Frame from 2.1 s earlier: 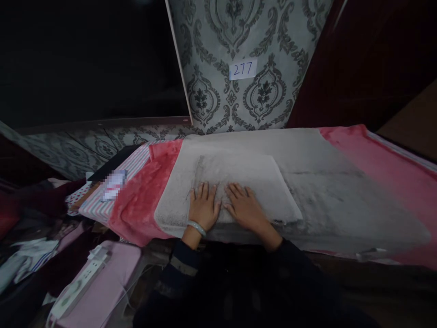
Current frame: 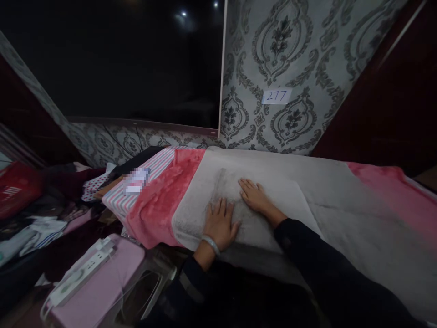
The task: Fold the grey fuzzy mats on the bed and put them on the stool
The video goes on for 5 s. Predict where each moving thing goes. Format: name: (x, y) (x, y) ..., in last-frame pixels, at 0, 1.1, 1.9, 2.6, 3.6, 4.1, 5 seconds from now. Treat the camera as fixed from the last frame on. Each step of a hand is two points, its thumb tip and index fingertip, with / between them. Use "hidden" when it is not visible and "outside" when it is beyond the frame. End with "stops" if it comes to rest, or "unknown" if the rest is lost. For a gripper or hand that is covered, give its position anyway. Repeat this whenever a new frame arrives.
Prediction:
left hand: (240, 221)/(233, 203) (240, 226)/(234, 206) (242, 217)/(238, 207) (247, 192)/(242, 181) (238, 181)/(235, 175) (219, 177)/(214, 172) (231, 182)/(224, 180)
right hand: (240, 192)/(236, 181) (221, 176)/(222, 170) (280, 203)/(278, 191) (287, 203)/(287, 192) (288, 196)/(292, 184) (302, 202)/(303, 193) (299, 196)/(294, 191)

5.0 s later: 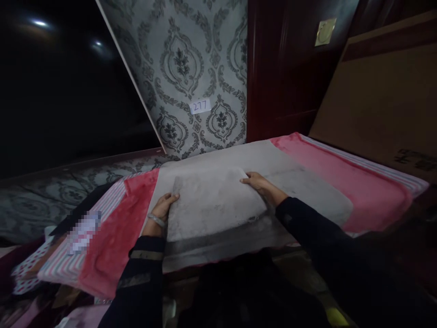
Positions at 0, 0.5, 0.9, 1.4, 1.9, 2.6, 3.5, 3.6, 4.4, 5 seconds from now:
small folded grey fuzzy mat: (213, 202) (238, 201) (244, 195) (244, 195) (244, 195) (238, 200) (239, 196) (238, 195) (241, 191) (223, 163)
left hand: (182, 194)/(178, 194) (218, 220)/(214, 215) (208, 206)/(206, 197) (219, 204)/(215, 193) (215, 205)/(212, 195) (190, 214)/(190, 213) (216, 207)/(216, 208) (214, 201)/(214, 203) (206, 191)/(206, 188) (182, 143)/(182, 138)
right hand: (239, 182)/(237, 179) (243, 165)/(242, 156) (224, 217)/(219, 204) (227, 222)/(223, 207) (254, 243)/(248, 220) (263, 235)/(261, 233) (254, 224)/(253, 222) (254, 225)/(252, 223) (256, 209)/(253, 201) (256, 151)/(257, 144)

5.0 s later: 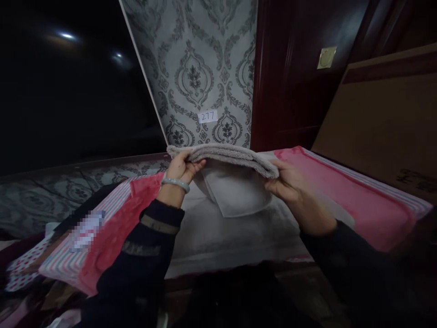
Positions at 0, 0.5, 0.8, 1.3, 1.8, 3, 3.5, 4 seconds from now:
small folded grey fuzzy mat: (229, 171) (231, 197) (232, 201) (237, 207) (238, 211) (243, 221) (244, 218) (241, 225)
left hand: (192, 150)/(193, 146) (213, 212)/(211, 207) (218, 218)/(214, 211) (235, 237)/(236, 237) (209, 228)/(208, 222) (239, 198)/(235, 187) (238, 201)/(235, 188) (235, 197)/(232, 186)
right hand: (261, 161)/(261, 155) (268, 201)/(268, 196) (275, 217)/(269, 216) (249, 224)/(252, 220) (248, 228)/(252, 224) (255, 253)/(251, 245) unknown

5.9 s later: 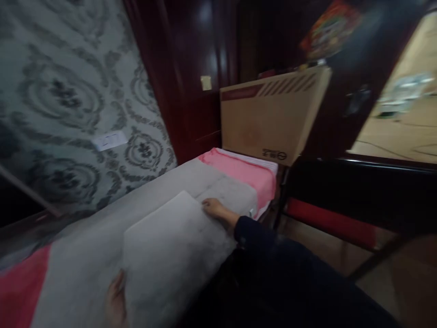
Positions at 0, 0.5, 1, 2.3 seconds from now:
small folded grey fuzzy mat: (174, 260) (189, 225) (299, 171) (380, 176)
right hand: (202, 207)/(203, 207) (207, 199)/(209, 200) (359, 146)/(354, 142) (418, 156)/(421, 143)

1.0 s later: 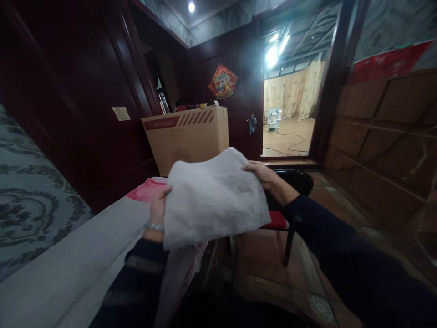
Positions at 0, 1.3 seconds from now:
small folded grey fuzzy mat: (213, 199) (265, 185)
left hand: (178, 178)/(184, 172) (244, 175)/(239, 162)
right hand: (242, 170)/(240, 167) (275, 169)/(275, 159)

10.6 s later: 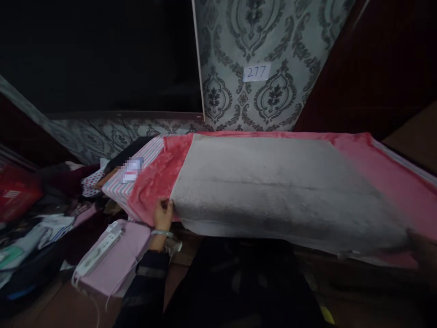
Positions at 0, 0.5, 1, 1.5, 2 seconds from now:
large grey fuzzy mat: (277, 187) (278, 185) (270, 181) stops
left hand: (172, 200)/(168, 201) (172, 201)/(168, 208) (205, 193)/(200, 181) (197, 180)/(190, 172) (206, 168)/(198, 159)

